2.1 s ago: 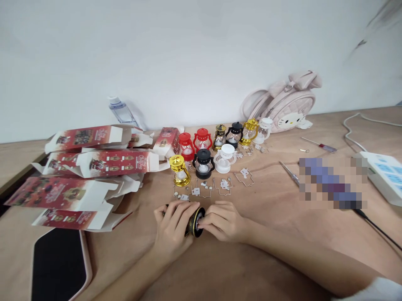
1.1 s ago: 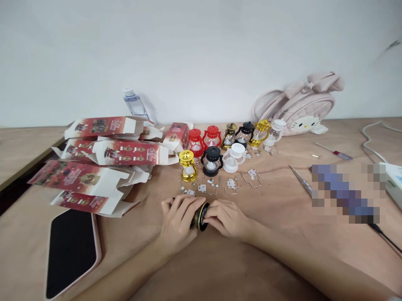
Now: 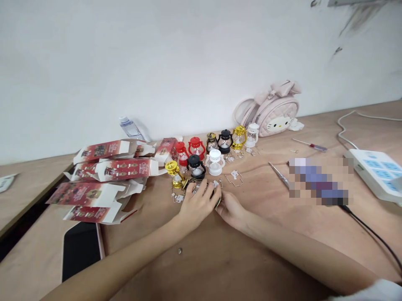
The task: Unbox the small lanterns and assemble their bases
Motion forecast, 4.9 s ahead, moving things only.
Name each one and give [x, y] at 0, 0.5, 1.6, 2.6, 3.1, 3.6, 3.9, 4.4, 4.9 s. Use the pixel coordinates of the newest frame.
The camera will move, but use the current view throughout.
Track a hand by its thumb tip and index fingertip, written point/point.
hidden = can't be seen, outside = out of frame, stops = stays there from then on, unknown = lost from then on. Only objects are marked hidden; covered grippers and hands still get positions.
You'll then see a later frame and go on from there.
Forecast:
bronze mini lantern: [210, 195] [161, 205] [152, 216] stops
left hand: [210, 193]/[218, 188] [166, 200]/[168, 188] [156, 209]/[158, 200] stops
right hand: [214, 188]/[212, 195] [174, 267]/[179, 247] [180, 239]/[185, 232] [211, 236]/[211, 235] [206, 247]/[199, 238] [212, 244]/[206, 242] [212, 239]/[210, 243] [214, 238]/[213, 243] [215, 239]/[217, 245]

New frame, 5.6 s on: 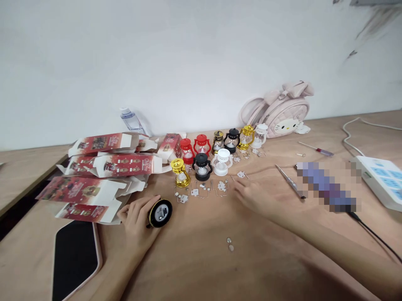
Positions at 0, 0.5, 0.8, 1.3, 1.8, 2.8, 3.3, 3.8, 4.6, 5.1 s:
bronze mini lantern: [155, 214] [154, 214] [154, 214] [154, 215] [154, 214] [232, 151] [233, 155] [238, 166] [237, 159] [237, 159]
left hand: [160, 209]/[160, 199] [159, 209]/[159, 199] [158, 209]/[158, 199] [158, 209]/[159, 200] [163, 207]/[162, 197] [247, 166]/[246, 163] [247, 161]/[247, 162] [246, 161]/[258, 148] [180, 185]/[164, 171] [175, 193]/[175, 191]
right hand: [239, 192]/[234, 193] [231, 261]/[222, 244] [231, 246]/[230, 256] [233, 247]/[236, 252] [241, 245]/[242, 252] [254, 233]/[255, 242] [246, 178]/[242, 182] [245, 177]/[241, 178] [206, 208]/[200, 210] [176, 183]/[169, 165]

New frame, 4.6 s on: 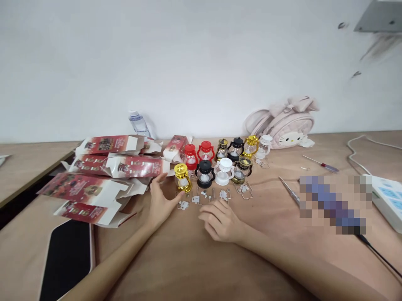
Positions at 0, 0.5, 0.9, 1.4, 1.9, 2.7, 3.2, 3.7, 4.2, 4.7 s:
gold mini lantern: [182, 178] [183, 176] [179, 180] [194, 202] [204, 228] [211, 217] [210, 218] [222, 190] [224, 187] [219, 210]
left hand: [182, 190]/[167, 174] [177, 199]/[176, 196] [175, 197]/[178, 200] [174, 202]/[176, 203] [183, 193]/[183, 193] [206, 223]/[213, 225] [184, 195]/[186, 194] [195, 184]/[208, 193] [199, 193]/[202, 186] [201, 200]/[212, 196]
right hand: [208, 217]/[201, 218] [179, 188]/[173, 169] [182, 181]/[178, 177] [206, 210]/[210, 207] [198, 228]/[203, 215] [202, 221]/[208, 209] [202, 219]/[208, 209] [234, 188]/[225, 183] [231, 183]/[227, 179] [212, 202]/[214, 202]

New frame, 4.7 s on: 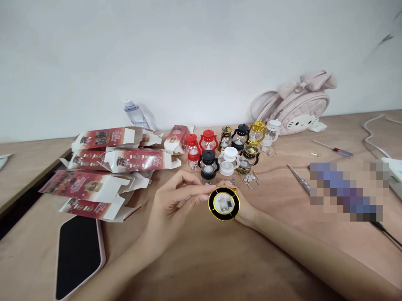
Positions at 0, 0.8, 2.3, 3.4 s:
left hand: [205, 194]/[217, 190] [224, 212]/[222, 210] [187, 193]/[189, 194] [190, 187]/[192, 188]

